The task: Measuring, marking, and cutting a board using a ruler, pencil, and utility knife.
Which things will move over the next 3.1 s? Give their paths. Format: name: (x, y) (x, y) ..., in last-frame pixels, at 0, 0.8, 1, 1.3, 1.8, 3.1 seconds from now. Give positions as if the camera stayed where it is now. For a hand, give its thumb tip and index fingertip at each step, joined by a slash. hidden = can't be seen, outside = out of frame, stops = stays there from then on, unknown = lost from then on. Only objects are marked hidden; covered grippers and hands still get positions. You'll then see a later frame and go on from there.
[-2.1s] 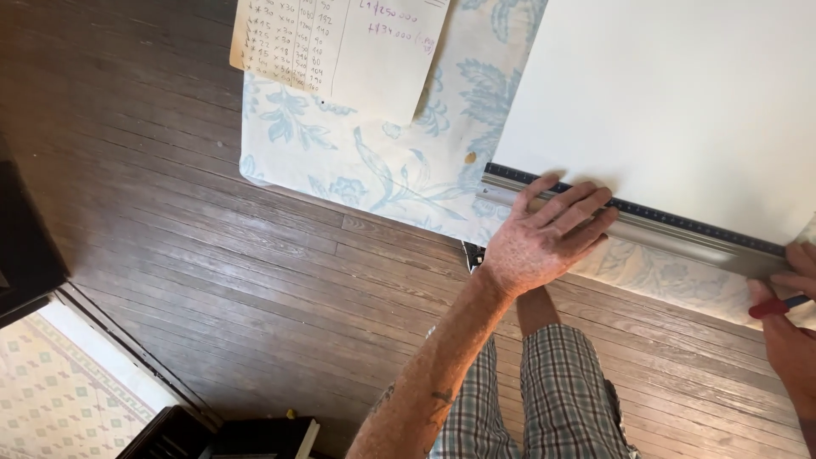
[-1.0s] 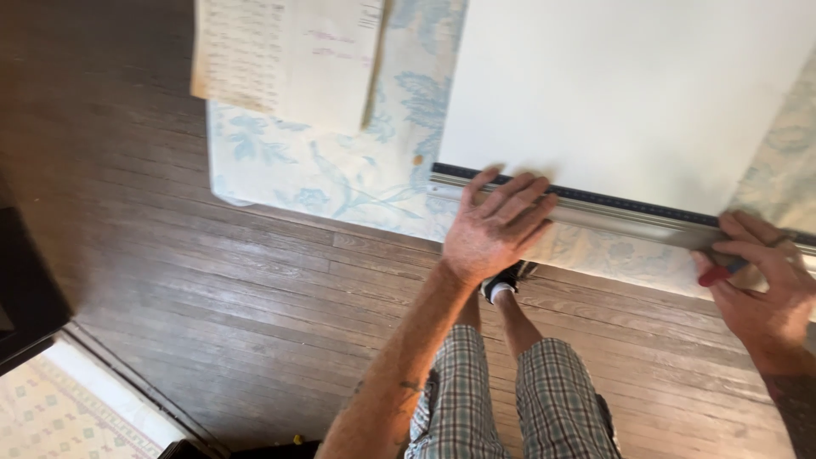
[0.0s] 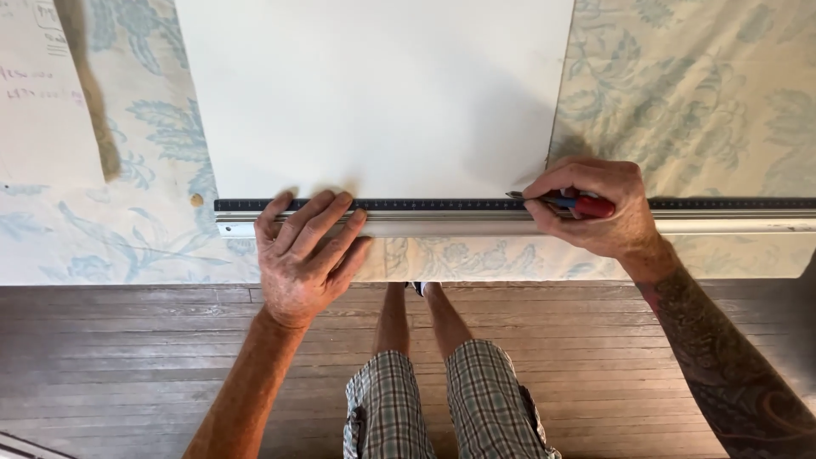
long aluminium ruler: (535, 217) (524, 216) (524, 216) (523, 217) (520, 217) (506, 219)
red and blue pencil: (565, 201) (567, 200) (564, 199) (564, 201) (563, 201) (614, 241)
right hand: (525, 200)/(525, 191) (520, 195)/(521, 191) (520, 193)/(521, 193) (519, 194)/(518, 193) (518, 192)/(516, 193) (561, 237)/(571, 217)

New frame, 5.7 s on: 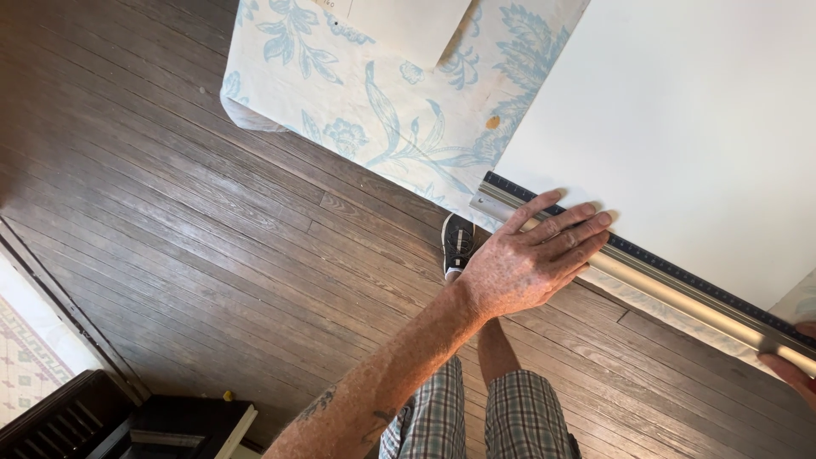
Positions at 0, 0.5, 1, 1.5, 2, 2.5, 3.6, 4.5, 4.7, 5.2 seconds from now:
long aluminium ruler: (669, 284) (666, 283) (670, 281) (765, 326) (769, 329) (755, 320) (755, 320) (757, 319) (757, 318) (808, 339)
left hand: (592, 255)/(609, 233) (587, 255)/(603, 233) (588, 255)/(603, 234) (583, 254)/(613, 237) (585, 253)/(614, 240) (585, 259)/(619, 242) (585, 258)/(622, 243) stops

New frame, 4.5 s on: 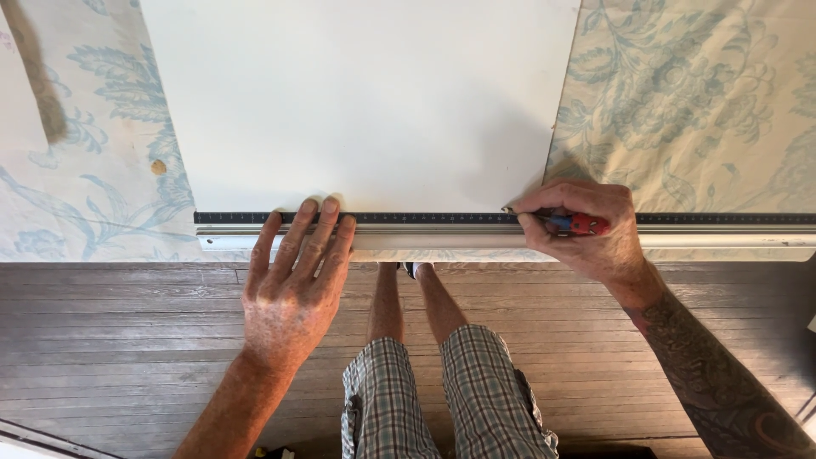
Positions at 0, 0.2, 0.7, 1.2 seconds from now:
long aluminium ruler: (515, 233) (514, 233) (551, 237) (573, 257)
red and blue pencil: (561, 221) (561, 221) (631, 244) (657, 277)
left hand: (343, 249)/(355, 223) (342, 248)/(354, 223) (336, 249)/(347, 225) (332, 266)/(345, 237)
right hand: (517, 211)/(518, 207) (518, 211)/(517, 207) (587, 221)/(573, 204) (618, 276)/(632, 244)

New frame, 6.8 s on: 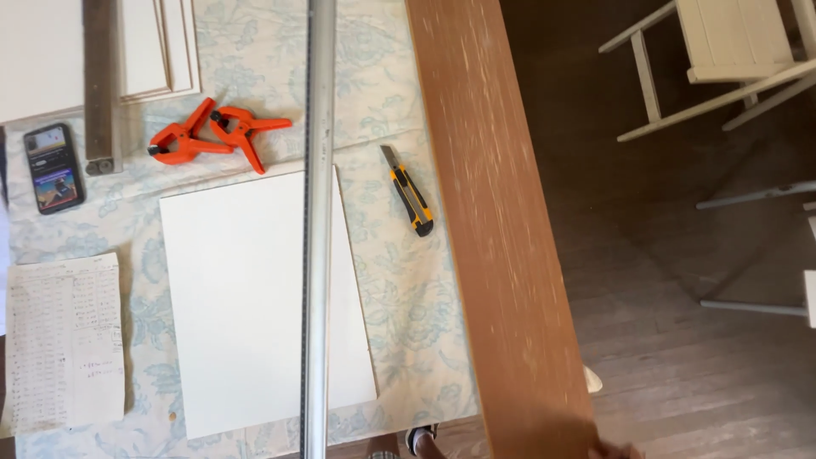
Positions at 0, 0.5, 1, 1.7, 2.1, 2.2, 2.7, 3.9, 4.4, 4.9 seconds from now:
long aluminium ruler: (318, 204) (342, 229) (378, 265) (496, 212) (537, 220) (566, 220) (695, 266) (529, 286) (523, 276) (525, 284)
red and blue pencil: hidden (617, 453) (608, 436) (531, 402) (581, 458) outside outside (563, 431) (553, 408) outside
white rectangular board: (261, 300) (261, 300) (261, 300) (261, 300) (269, 308) (274, 317) (458, 412) (464, 289) (465, 289) (471, 288)
long brown wooden plank: (497, 217) (501, 233) (499, 243) (461, 220) stops
right hand: (594, 427)/(609, 445) (591, 439)/(604, 455) (581, 422)/(597, 439) (504, 372)/(519, 363) (551, 422)/(566, 416) (571, 435)/(584, 424) outside (541, 413)/(557, 384) (535, 395)/(554, 369) outside/(594, 453)

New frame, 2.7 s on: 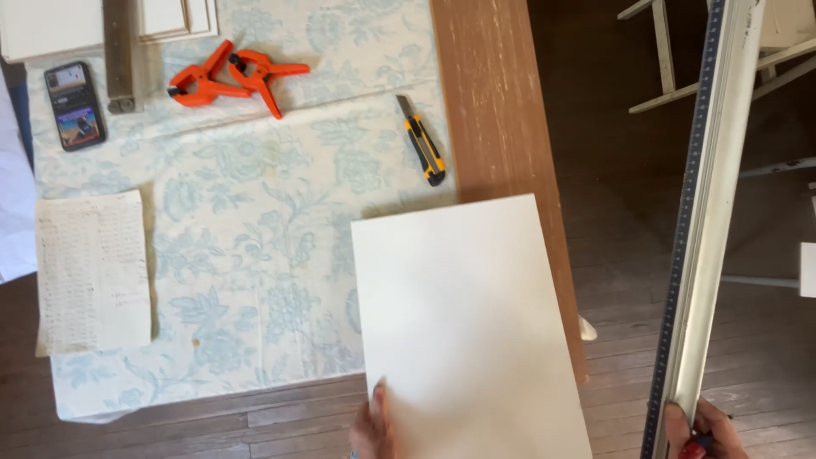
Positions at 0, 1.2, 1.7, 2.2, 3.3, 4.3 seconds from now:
long aluminium ruler: (705, 210) (541, 231) (535, 222) stops
red and blue pencil: (701, 442) (557, 368) (548, 349) (598, 429) (574, 401) (581, 395)
white rectangular board: (468, 342) (476, 234) (477, 234) (485, 231) (473, 227) (473, 230)
left hand: (379, 388)/(390, 392) (422, 297)/(398, 296) (428, 297)/(396, 294) (538, 336)/(519, 286) (548, 327)/(542, 264) (545, 365)/(540, 290)
right hand: (692, 424)/(695, 401) (545, 347)/(562, 323) (540, 332)/(559, 310) (579, 411)/(591, 384) (563, 388)/(578, 344) (569, 386)/(576, 351)

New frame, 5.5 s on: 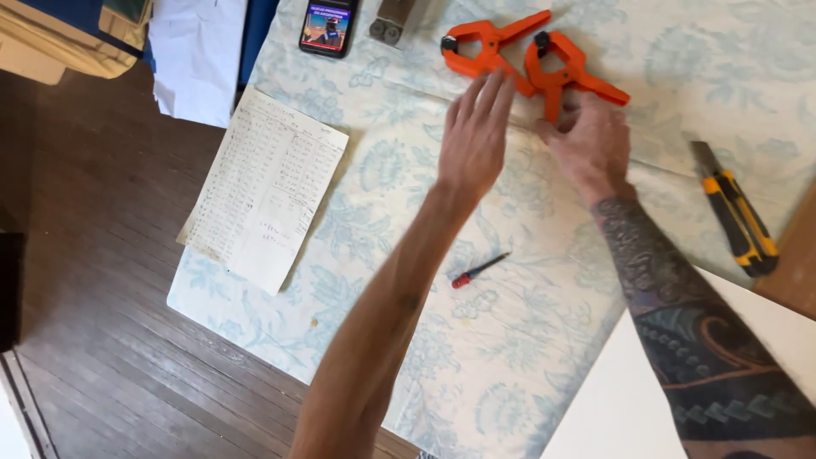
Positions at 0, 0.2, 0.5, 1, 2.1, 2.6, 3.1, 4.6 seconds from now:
white rectangular board: (657, 402) (657, 402) (657, 402) (657, 402) (623, 401) (625, 415) (641, 425) outside
orange spring clamp: (488, 48) (491, 46) (532, 164) (493, 371) stops
orange spring clamp: (564, 77) (596, 84) outside outside outside outside outside outside
left hand: (494, 136)/(507, 84) (503, 89)/(514, 61) (547, 179)/(588, 154) outside outside outside outside outside
right hand: (536, 125)/(561, 111) (579, 142)/(585, 136) (730, 358)/(792, 301) outside outside outside outside outside

